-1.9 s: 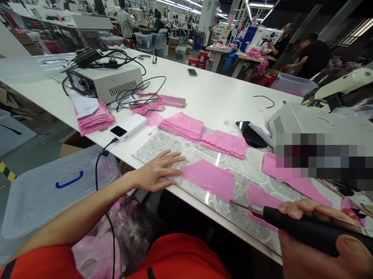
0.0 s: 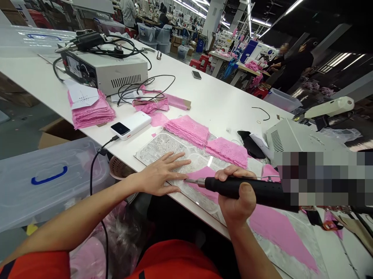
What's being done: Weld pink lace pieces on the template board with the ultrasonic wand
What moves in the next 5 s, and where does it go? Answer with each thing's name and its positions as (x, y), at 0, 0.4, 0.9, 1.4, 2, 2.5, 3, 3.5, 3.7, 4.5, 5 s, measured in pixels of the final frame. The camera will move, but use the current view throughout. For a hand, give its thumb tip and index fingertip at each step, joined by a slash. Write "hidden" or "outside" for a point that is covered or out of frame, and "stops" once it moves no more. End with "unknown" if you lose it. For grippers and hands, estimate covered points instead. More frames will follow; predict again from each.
black ultrasonic welding wand: (269, 194) (323, 194) (352, 218) (363, 228) (360, 226) (354, 223) (357, 224) (349, 221) (351, 222) (360, 227) (355, 226)
left hand: (179, 192)/(189, 179) (186, 182)/(197, 178) (232, 211)/(234, 197) (236, 213)/(238, 195) (231, 211)/(240, 195) (224, 218)/(235, 204) (223, 221)/(235, 208) (222, 222)/(236, 207) (221, 223)/(236, 207) (222, 225)/(236, 207) unknown
right hand: (244, 183)/(237, 176) (306, 180)/(296, 172) (332, 201)/(321, 192) (346, 211)/(331, 201) (339, 207)/(328, 198) (334, 205)/(322, 195) (334, 205)/(324, 196) (330, 202)/(320, 194) (329, 202)/(320, 194) (333, 205)/(324, 196) (330, 203)/(320, 194)

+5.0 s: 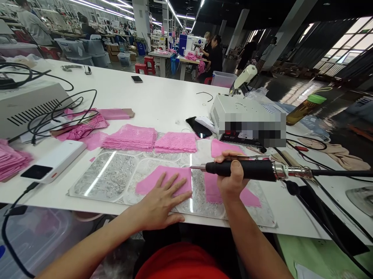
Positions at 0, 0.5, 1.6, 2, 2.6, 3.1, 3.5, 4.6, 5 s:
black ultrasonic welding wand: (248, 170) (249, 169) (250, 168) (251, 168) (247, 167) (242, 168) (248, 169) (211, 155) (200, 157)
right hand: (233, 160)/(228, 156) (235, 160)/(230, 156) (235, 159)/(232, 155) (235, 158)/(231, 154) (232, 159)/(229, 155) (229, 161)/(227, 159) (235, 160)/(231, 156) (198, 149)/(195, 146) (187, 151)/(187, 146)

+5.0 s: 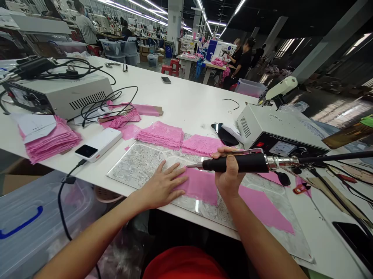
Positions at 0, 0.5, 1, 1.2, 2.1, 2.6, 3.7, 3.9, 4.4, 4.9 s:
black ultrasonic welding wand: (242, 164) (238, 163) (240, 163) (238, 165) (218, 168) (217, 168) (226, 165) (225, 165) (223, 164) (233, 162)
left hand: (183, 192)/(189, 179) (184, 194)/(189, 178) (165, 199)/(173, 186) (161, 201)/(171, 190) (160, 201)/(168, 190) stops
right hand: (228, 155)/(227, 151) (225, 154)/(223, 151) (226, 155)/(225, 152) (225, 157)/(223, 153) (205, 163)/(202, 160) (203, 163)/(200, 160) (213, 158)/(210, 157) (213, 158)/(209, 157) (210, 158)/(208, 158) (221, 155)/(218, 154)

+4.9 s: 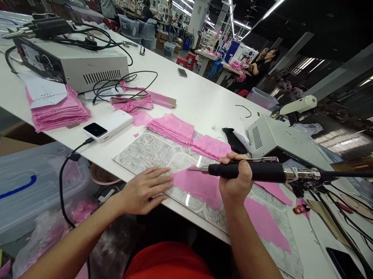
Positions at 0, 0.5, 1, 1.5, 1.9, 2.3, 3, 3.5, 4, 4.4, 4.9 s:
black ultrasonic welding wand: (255, 171) (252, 170) (289, 182) (275, 180) (274, 178) (295, 188) (296, 189) (295, 189) (294, 188) (292, 187) (322, 197)
left hand: (165, 195)/(175, 186) (165, 195)/(176, 186) (164, 192)/(176, 185) (163, 192)/(176, 185) (163, 191)/(177, 185) (186, 186)/(195, 183) (201, 191)/(208, 183) (201, 191)/(209, 183) (202, 191)/(210, 183) (203, 192)/(210, 183) (207, 192)/(213, 183)
right hand: (242, 161)/(237, 160) (238, 160)/(234, 160) (272, 167)/(267, 167) (259, 167)/(255, 165) (257, 166)/(253, 166) (280, 173)/(275, 171) (282, 175)/(274, 172) (279, 175)/(272, 172) (277, 174)/(271, 172) (274, 173)/(268, 172) (300, 179)/(291, 179)

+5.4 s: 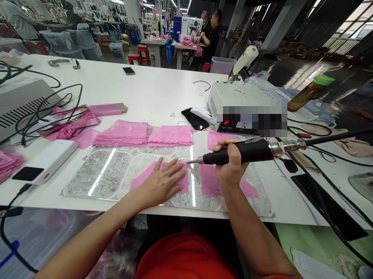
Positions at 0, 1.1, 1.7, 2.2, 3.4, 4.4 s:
black ultrasonic welding wand: (245, 152) (247, 153) (252, 156) (249, 155) (266, 149) (270, 153)
left hand: (181, 186)/(186, 173) (183, 188)/(188, 175) (180, 204)/(185, 191) (179, 204)/(185, 190) (206, 193)/(210, 183) (206, 198)/(211, 190)
right hand: (230, 144)/(226, 144) (229, 148)/(226, 150) (233, 155)/(227, 153) (229, 155)/(224, 154) (250, 143)/(246, 142) (254, 149)/(248, 148)

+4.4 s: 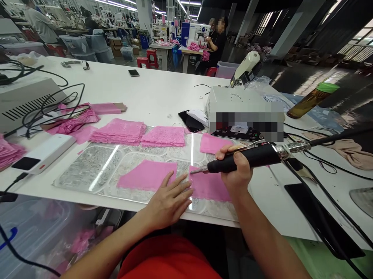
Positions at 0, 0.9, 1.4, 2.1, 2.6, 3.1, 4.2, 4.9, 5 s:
black ultrasonic welding wand: (251, 158) (254, 158) (251, 161) (293, 160) (283, 165) (274, 162) (287, 164) (316, 167) (320, 167)
left hand: (189, 200)/(195, 193) (188, 201)/(195, 195) (188, 202)/(195, 196) (191, 192)/(200, 186) (199, 183)/(202, 175) (199, 183)/(202, 174) (199, 183)/(201, 175) (219, 185)/(222, 181) (222, 185)/(225, 181)
right hand: (236, 153)/(231, 152) (238, 155)/(233, 153) (234, 160)/(229, 158) (271, 153)/(264, 152) (265, 157)/(259, 155) (255, 155)/(251, 153) (268, 158)/(264, 157) (296, 158)/(287, 157) (299, 158)/(289, 158)

